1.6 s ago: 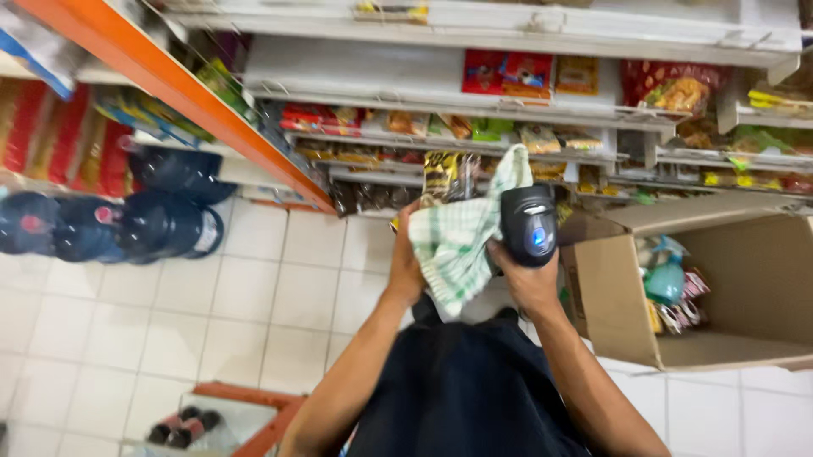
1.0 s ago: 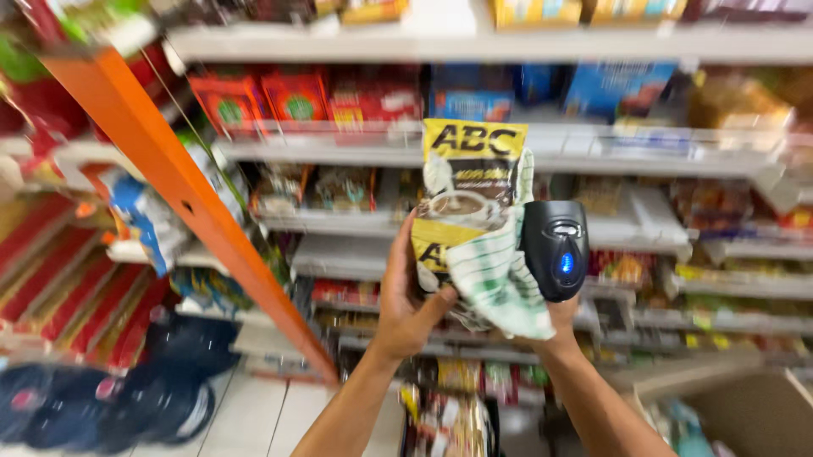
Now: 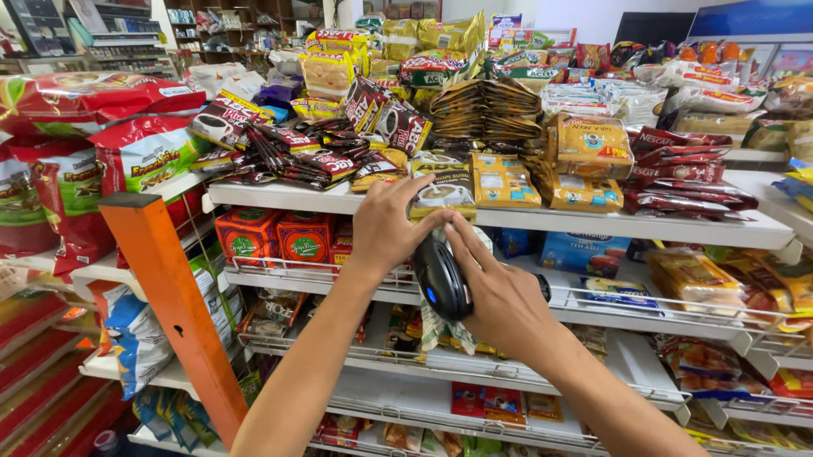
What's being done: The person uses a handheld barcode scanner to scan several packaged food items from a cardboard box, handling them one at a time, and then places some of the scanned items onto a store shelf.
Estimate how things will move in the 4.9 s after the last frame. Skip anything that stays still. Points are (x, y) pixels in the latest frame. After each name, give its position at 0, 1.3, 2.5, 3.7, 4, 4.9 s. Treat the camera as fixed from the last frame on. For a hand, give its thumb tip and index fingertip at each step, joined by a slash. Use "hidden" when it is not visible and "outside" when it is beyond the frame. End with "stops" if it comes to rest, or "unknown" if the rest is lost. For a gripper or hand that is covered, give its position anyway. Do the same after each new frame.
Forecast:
black handheld barcode scanner: (442, 274) (558, 411) outside outside outside outside
white and green checked cloth: (442, 328) (510, 411) outside outside outside outside
left hand: (451, 216)/(431, 176) (506, 388)/(506, 378) outside outside outside outside
right hand: (467, 312)/(447, 225) (545, 438)/(567, 390) outside outside outside outside

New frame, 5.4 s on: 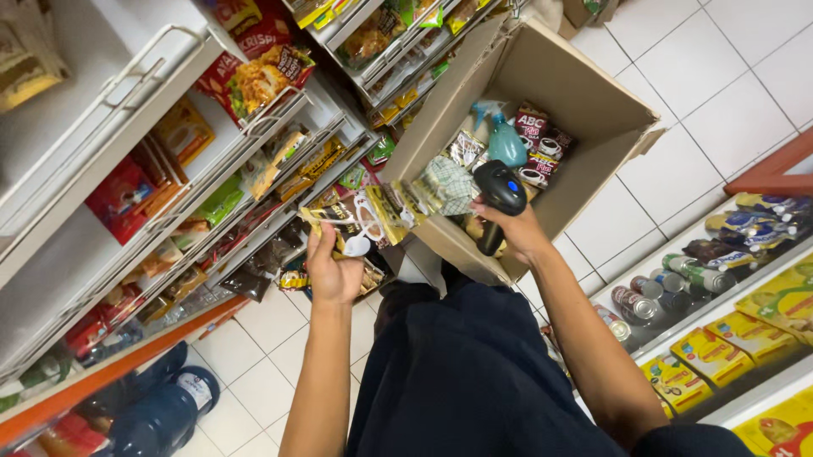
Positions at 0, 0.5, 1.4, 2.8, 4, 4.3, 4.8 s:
black handheld barcode scanner: (499, 189) (478, 179) (523, 186) (525, 191) (480, 248) (506, 207) (518, 202)
yellow and brown ABC coffee sachet strip: (362, 218) (413, 211) (472, 230) (481, 233) (445, 182) (469, 208) (466, 206)
left hand: (324, 223)/(336, 202) (391, 205)/(398, 190) (439, 219)/(441, 204) (462, 258)/(455, 227) (408, 198)/(405, 175) (430, 218)/(432, 209) (414, 230)/(422, 210)
right hand: (478, 210)/(480, 194) (449, 206)/(458, 180) (481, 222)/(492, 190) (489, 218)/(503, 201) (454, 273)/(465, 259) (486, 217)/(487, 203) (476, 226)/(494, 207)

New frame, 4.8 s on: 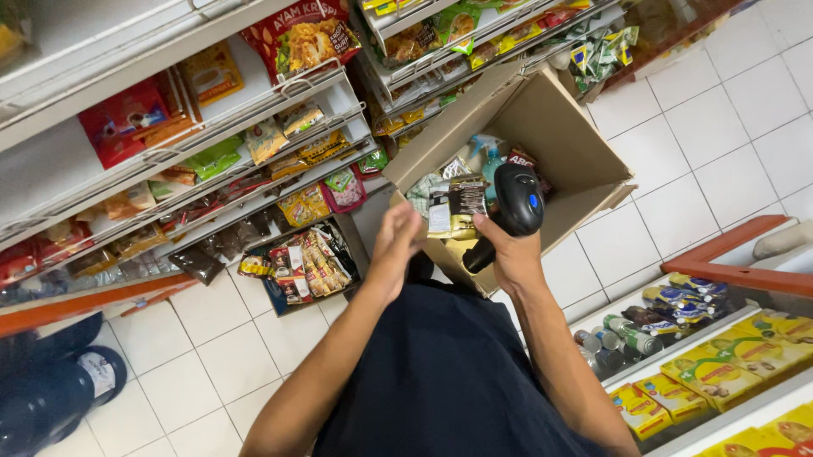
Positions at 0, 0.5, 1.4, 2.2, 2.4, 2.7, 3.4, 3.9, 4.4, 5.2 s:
black handheld barcode scanner: (517, 201) (520, 214) (467, 250) (514, 208) (497, 215) (480, 238) (493, 227) (534, 199) (491, 210) (495, 186)
yellow and brown ABC coffee sachet strip: (455, 208) (455, 216) (419, 174) (452, 208) (439, 212) (422, 173) (436, 186) (470, 217) (420, 188) (372, 189)
left hand: (420, 215)/(422, 201) (442, 207)/(435, 185) (423, 186)/(413, 165) (443, 225)/(441, 200) (434, 205)/(439, 194) (422, 195)/(422, 182) (430, 212)/(421, 203) (449, 270)/(430, 229) (423, 214)/(400, 170) (379, 206)/(349, 176)
right hand: (477, 219)/(494, 204) (482, 230)/(497, 208) (442, 270)/(454, 262) (472, 226)/(486, 208) (460, 231)/(476, 212) (451, 258)/(462, 249) (484, 226)/(465, 225) (491, 227)/(508, 210) (456, 232)/(465, 219) (463, 213)/(472, 206)

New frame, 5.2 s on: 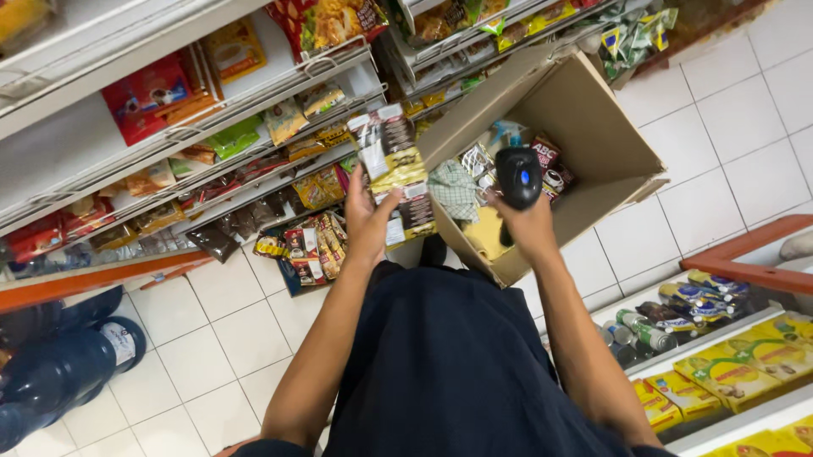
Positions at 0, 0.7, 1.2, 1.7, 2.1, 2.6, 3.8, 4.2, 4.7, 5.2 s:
black handheld barcode scanner: (518, 178) (451, 205) (507, 183) (436, 212) (491, 152) (486, 203) (470, 202) (457, 183) (250, 220) (54, 209)
white and green checked cloth: (452, 189) (452, 189) (468, 172) (436, 170) (456, 140) (449, 193) (442, 174) (450, 156) stops
yellow and brown ABC coffee sachet strip: (393, 174) (420, 205) (419, 202) (420, 258) (429, 213) (411, 203) (391, 213) (384, 231) (181, 308) outside
left hand: (399, 192)/(369, 160) (427, 220)/(402, 190) (419, 210)/(402, 182) (417, 212)/(413, 188) (424, 217)/(417, 183) (410, 202)/(408, 174) (382, 220)/(378, 198) (370, 244)/(362, 203) (165, 290)/(145, 272) outside
right hand: (483, 204)/(493, 198) (446, 219)/(452, 221) (491, 212)/(495, 184) (434, 226)/(438, 187) (476, 176)/(491, 144) (470, 218)/(483, 191) (455, 221)/(468, 196) (428, 219)/(438, 180) (234, 277)/(221, 224) (51, 275)/(33, 216)

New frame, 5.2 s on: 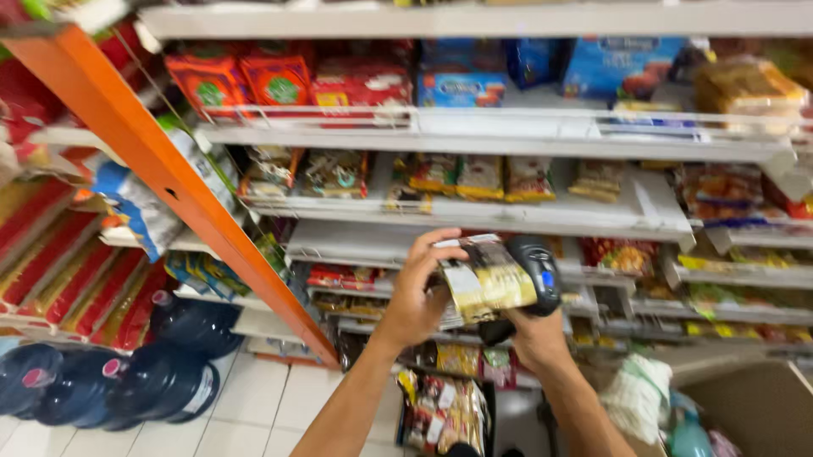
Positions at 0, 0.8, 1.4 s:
black handheld barcode scanner: (535, 275) (670, 111) (667, 77)
yellow and brown ABC coffee sachet strip: (483, 279) (572, 111) (571, 33)
left hand: (458, 280)/(460, 256) (578, 164)/(589, 120) (554, 2)/outside
right hand: (495, 301)/(507, 270) (615, 135)/(637, 98) (609, 98)/(635, 58)

